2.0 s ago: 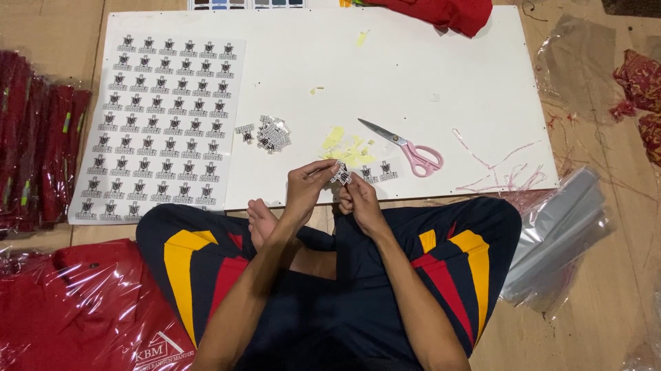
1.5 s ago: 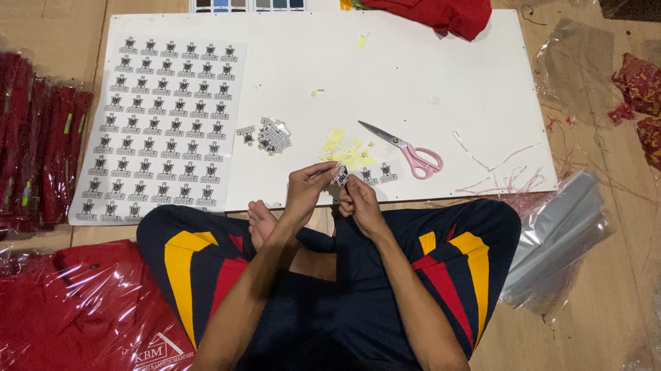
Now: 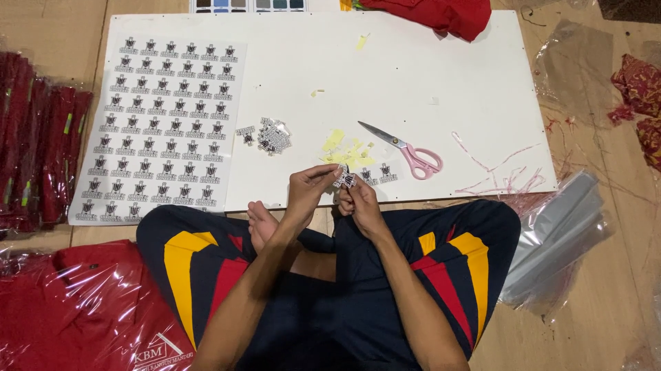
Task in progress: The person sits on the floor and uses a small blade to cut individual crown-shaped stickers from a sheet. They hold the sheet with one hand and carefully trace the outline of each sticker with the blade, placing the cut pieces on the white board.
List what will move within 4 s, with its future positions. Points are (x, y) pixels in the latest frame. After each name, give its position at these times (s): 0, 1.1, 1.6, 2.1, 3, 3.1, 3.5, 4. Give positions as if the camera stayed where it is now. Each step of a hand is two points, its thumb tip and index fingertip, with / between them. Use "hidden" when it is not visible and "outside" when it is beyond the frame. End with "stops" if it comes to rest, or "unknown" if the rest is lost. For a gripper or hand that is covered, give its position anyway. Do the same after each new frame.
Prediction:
trimmed crown logo sticker: (345, 178) (337, 179) (332, 177) (329, 177) (331, 177) (331, 176) (336, 178) (341, 181)
left hand: (341, 172)/(338, 164) (337, 168)/(337, 160) (333, 167)/(326, 149) (332, 165)/(324, 147) (333, 165)/(324, 148) (333, 166)/(325, 148) (335, 169)/(330, 155) (339, 172)/(338, 163)

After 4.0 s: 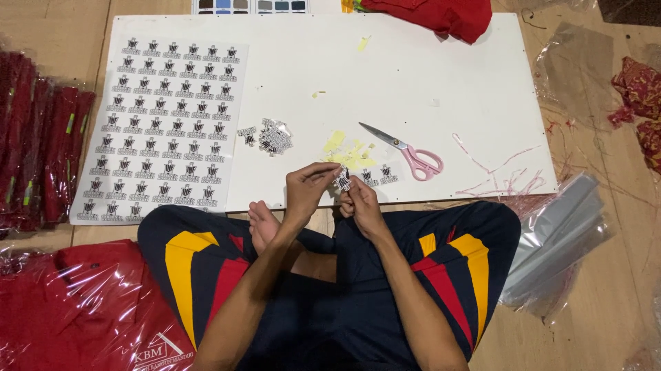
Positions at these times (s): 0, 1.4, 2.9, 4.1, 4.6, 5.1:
left hand: (340, 172)/(339, 164) (333, 167)/(324, 148) (340, 171)/(338, 158) (347, 174)/(346, 167) (346, 174)/(345, 167) (341, 170)/(340, 159)

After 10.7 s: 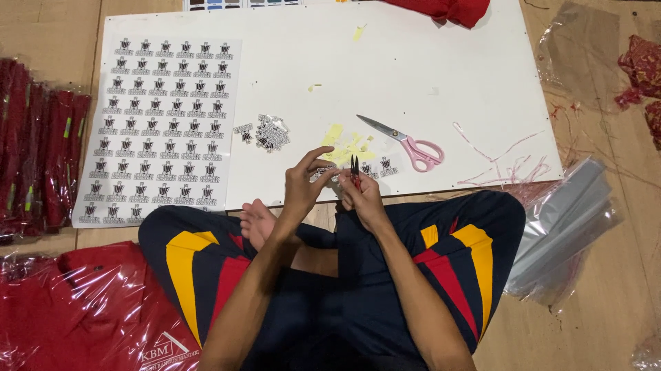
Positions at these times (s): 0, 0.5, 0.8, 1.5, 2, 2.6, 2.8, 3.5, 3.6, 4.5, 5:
small thread snips with red handle: (355, 174) (347, 174) (340, 178) stops
trimmed crown logo sticker: (327, 173) (324, 162) (322, 159) (330, 162) (330, 162) (329, 163) (327, 168) (329, 170) stops
left hand: (337, 173)/(331, 148) (331, 169)/(320, 152) (329, 166)/(318, 154) (335, 169)/(323, 153) (336, 170)/(323, 152) (336, 171)/(324, 153) (333, 163)/(328, 157) (333, 168)/(330, 163) (333, 167)/(330, 162) (335, 170)/(332, 166) (336, 171)/(334, 166)
right hand: (339, 178)/(339, 176) (350, 172)/(336, 174) (344, 174)/(330, 183) (345, 175)/(335, 186) stops

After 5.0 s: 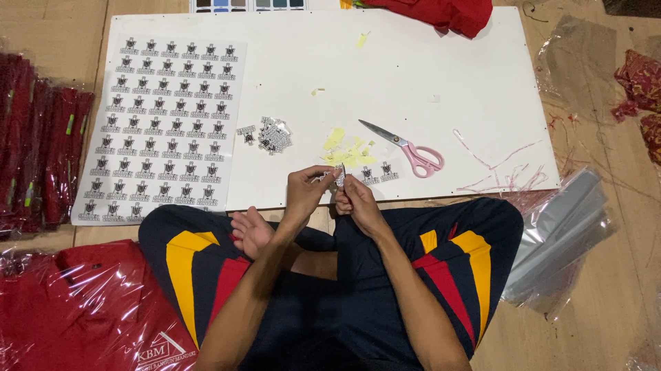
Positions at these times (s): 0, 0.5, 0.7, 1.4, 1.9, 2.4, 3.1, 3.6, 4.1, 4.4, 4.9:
small thread snips with red handle: (344, 177) (362, 173) (362, 176) (384, 179) (374, 180) (383, 178) (361, 182) (345, 181) (345, 179) (346, 179) (350, 177)
trimmed crown logo sticker: (336, 176) (326, 174) (314, 171) (294, 152) stops
strip of crown logo stickers: (376, 172) (376, 172) (376, 172) (376, 172) (369, 177) (371, 174) (342, 137) (351, 147) (348, 146) (355, 150) (361, 156)
left hand: (339, 173)/(338, 169) (337, 170)/(335, 165) (327, 170)/(318, 161) (350, 195)/(343, 160) (342, 189)/(346, 165) (339, 179)/(348, 172) (320, 160)/(316, 157) (325, 159)/(323, 152) (327, 160)/(325, 154) (328, 163)/(327, 157) (332, 167)/(331, 161)
right hand: (347, 178)/(340, 189) (365, 168)/(350, 175) (363, 166)/(349, 171) (371, 177)/(372, 172) (355, 182)/(362, 175) (368, 172)/(370, 167) (345, 180)/(343, 176) (348, 179)/(331, 180) (349, 177)/(332, 181) (350, 178)/(334, 182) (354, 177)/(338, 182)

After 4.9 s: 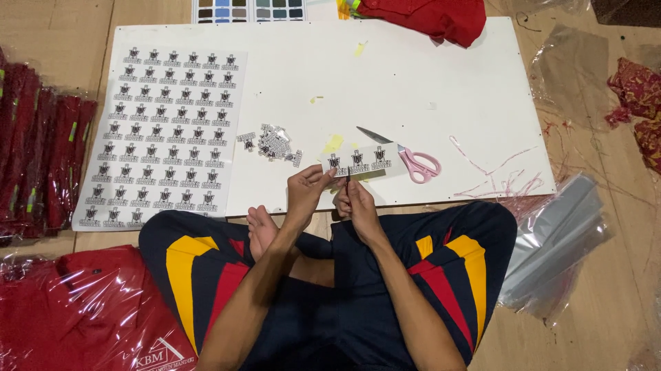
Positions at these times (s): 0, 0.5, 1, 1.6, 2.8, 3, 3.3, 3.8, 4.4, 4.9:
strip of crown logo stickers: (358, 160) (358, 160) (358, 162) (360, 168) (384, 170) stops
square-cut crown logo sticker: hidden hidden hidden hidden (336, 181) (331, 179) (331, 175) (323, 166) (329, 172) (330, 173)

